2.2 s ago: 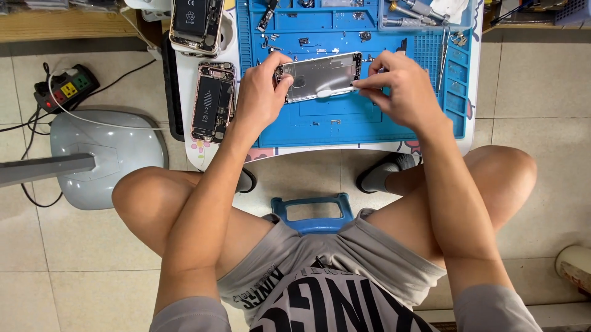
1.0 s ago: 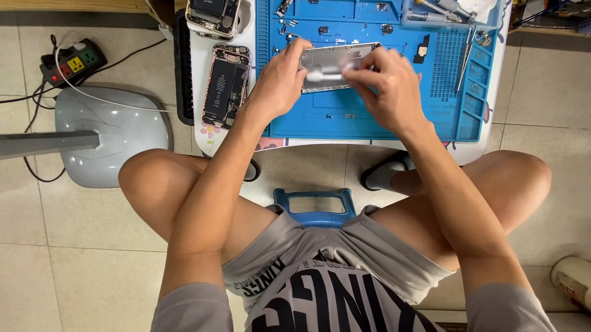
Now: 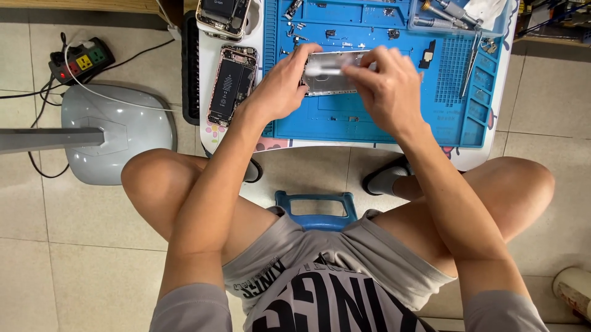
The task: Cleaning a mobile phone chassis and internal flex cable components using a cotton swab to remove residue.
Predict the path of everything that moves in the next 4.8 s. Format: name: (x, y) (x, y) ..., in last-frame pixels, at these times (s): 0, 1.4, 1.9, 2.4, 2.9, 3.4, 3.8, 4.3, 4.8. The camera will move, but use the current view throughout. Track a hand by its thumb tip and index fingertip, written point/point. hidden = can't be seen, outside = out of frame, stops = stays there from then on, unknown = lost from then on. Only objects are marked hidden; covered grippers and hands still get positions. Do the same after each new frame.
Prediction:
silver phone chassis: (336, 73) (346, 72) (346, 74) (350, 71) (355, 72) (357, 68) (359, 70) (357, 67) (364, 72)
white toothbrush: (342, 70) (400, 92) (419, 72) (413, 80) (406, 88) (408, 83) (407, 88) (421, 72) (385, 85)
left hand: (306, 90)/(319, 52) (303, 88)/(319, 55) (303, 86)/(318, 57) (305, 79)/(324, 57) (323, 84)/(328, 63) (322, 80)/(330, 58) (322, 79)/(331, 58) (322, 80)/(330, 59) (326, 81)/(332, 74)
right hand: (349, 72)/(346, 65) (409, 95)/(405, 94) (429, 78)/(425, 76) (423, 87)/(420, 84) (419, 97)/(414, 92) (419, 94)/(414, 91) (419, 94)/(414, 94) (432, 77)/(428, 76) (391, 98)/(387, 91)

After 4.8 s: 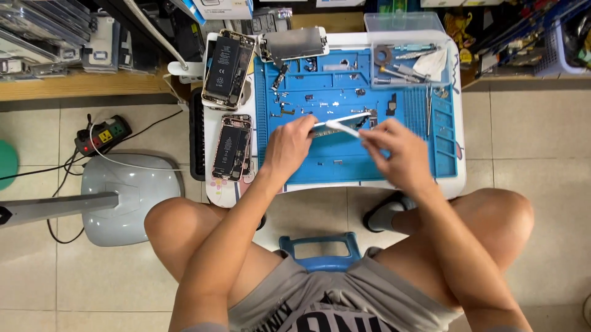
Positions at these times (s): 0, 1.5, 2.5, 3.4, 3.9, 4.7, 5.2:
silver phone chassis: (340, 124) (333, 119) (332, 138) stops
white toothbrush: (356, 134) (416, 109) (379, 111) (413, 94) (393, 96) (360, 124) (359, 123)
narrow phone logic board: (373, 121) (373, 121) (373, 121) (378, 123) (345, 114) (335, 107) (338, 115)
left hand: (310, 135)/(313, 129) (307, 128)/(312, 116) (312, 140)/(314, 123) (337, 137)/(336, 119) (343, 132)/(348, 113) (342, 135)/(333, 104) (341, 142)/(344, 114)
right hand: (363, 144)/(359, 138) (419, 116)/(416, 109) (372, 147)/(376, 112) (385, 107)/(388, 105) (389, 104)/(381, 94) (365, 124)/(361, 122) (367, 121)/(359, 125)

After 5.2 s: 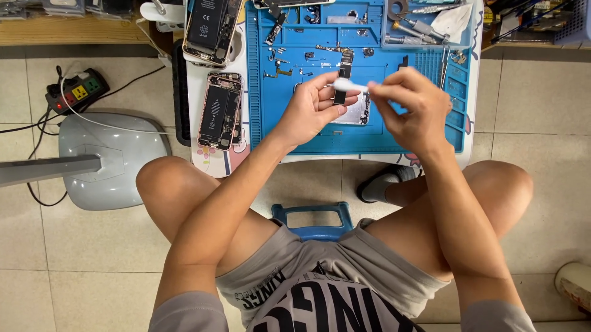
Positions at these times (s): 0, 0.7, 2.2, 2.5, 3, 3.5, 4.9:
narrow phone logic board: (343, 77) (346, 87) (337, 86) (333, 92) (341, 93) (349, 98) (333, 92)
left hand: (343, 111)/(348, 77) (353, 104)/(357, 85) (346, 98)/(348, 74) (346, 96)/(346, 75) (349, 98)/(351, 75) (356, 110)/(356, 76) (346, 94)/(343, 72)
right hand: (375, 87)/(366, 91) (379, 87)/(376, 83) (370, 82)/(365, 80) (366, 88)/(360, 87) (371, 86)/(366, 83) (364, 81)/(361, 79) (368, 89)/(363, 87)

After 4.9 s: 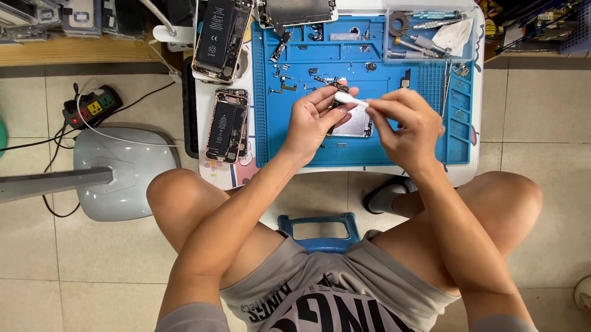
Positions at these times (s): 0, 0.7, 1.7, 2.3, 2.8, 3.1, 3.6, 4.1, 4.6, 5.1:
white toothbrush: (366, 104) (360, 103) (361, 100) (368, 94) (363, 88) (373, 82) (364, 96) (387, 77) (393, 105) (398, 94)
narrow phone logic board: (336, 106) (335, 106) (334, 107) (333, 105) (334, 105) (336, 102) (336, 105) (339, 103) (357, 107) (346, 118)
left hand: (349, 108)/(346, 86) (346, 106)/(343, 84) (348, 107)/(346, 87) (344, 107)/(341, 85) (346, 107)/(344, 85) (347, 106)/(346, 83) (349, 108)/(348, 81) (349, 109)/(349, 79) (337, 106)/(360, 92) (350, 117)/(360, 98)
right hand: (370, 102)/(365, 101) (364, 102)/(359, 103) (362, 99)/(359, 99) (371, 92)/(368, 92) (364, 87)/(363, 87) (375, 81)/(373, 83) (368, 96)/(363, 95) (387, 77)/(384, 79) (362, 104)/(363, 99) (371, 102)/(372, 96)

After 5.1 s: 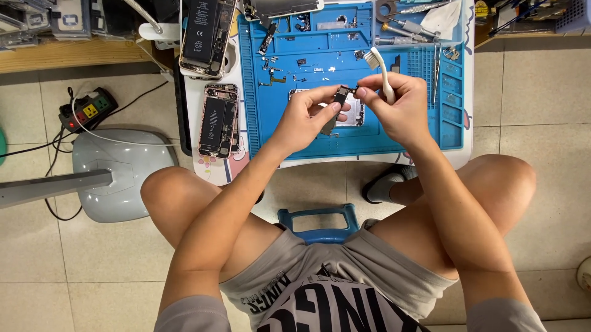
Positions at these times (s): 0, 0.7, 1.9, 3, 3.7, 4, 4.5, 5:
white toothbrush: (386, 81) (353, 87) (361, 74) (354, 94) (351, 95) (346, 110) (340, 121) (361, 89)
narrow phone logic board: (335, 108) (328, 98) (325, 91) (327, 94) (326, 92) (322, 95) (320, 95) (308, 80)
left hand: (339, 107)/(348, 87) (330, 95)/(333, 74) (327, 89)/(326, 73) (327, 105)/(330, 67) (325, 102)/(328, 67) (320, 84)/(329, 73) (317, 84)/(323, 72) (300, 65)/(311, 57)
right hand: (360, 90)/(361, 84) (354, 86)/(348, 97) (363, 74)/(355, 81) (357, 88)/(350, 98) (353, 93)/(348, 101) (345, 109)/(347, 112) (340, 123)/(341, 124) (360, 92)/(356, 96)

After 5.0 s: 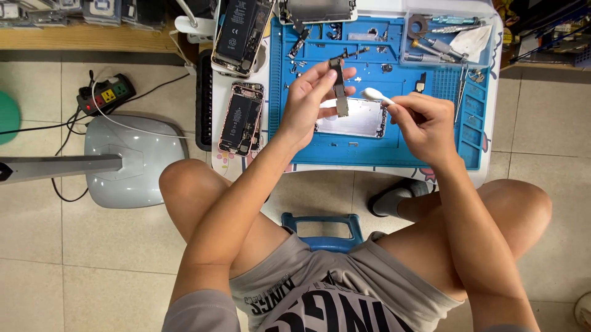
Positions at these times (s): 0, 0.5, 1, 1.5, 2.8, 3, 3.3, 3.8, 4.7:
white toothbrush: (391, 102) (391, 99) (381, 110) (394, 101) (400, 98) (398, 99) (402, 99) (403, 101) (389, 100)
narrow phone logic board: (339, 88) (355, 106) (354, 107) (362, 115) (361, 111) stops
left hand: (334, 73)/(345, 66) (358, 93)/(366, 83) (355, 92)/(364, 83) (364, 100)/(374, 86) (362, 96)/(374, 79) stops
right hand: (389, 104)/(385, 108) (388, 97)/(381, 105) (376, 109)/(371, 110) (389, 98)/(391, 93) (396, 98)/(398, 91) (395, 98)/(397, 93) (397, 98)/(401, 89) (399, 99)/(400, 94) (388, 98)/(380, 103)

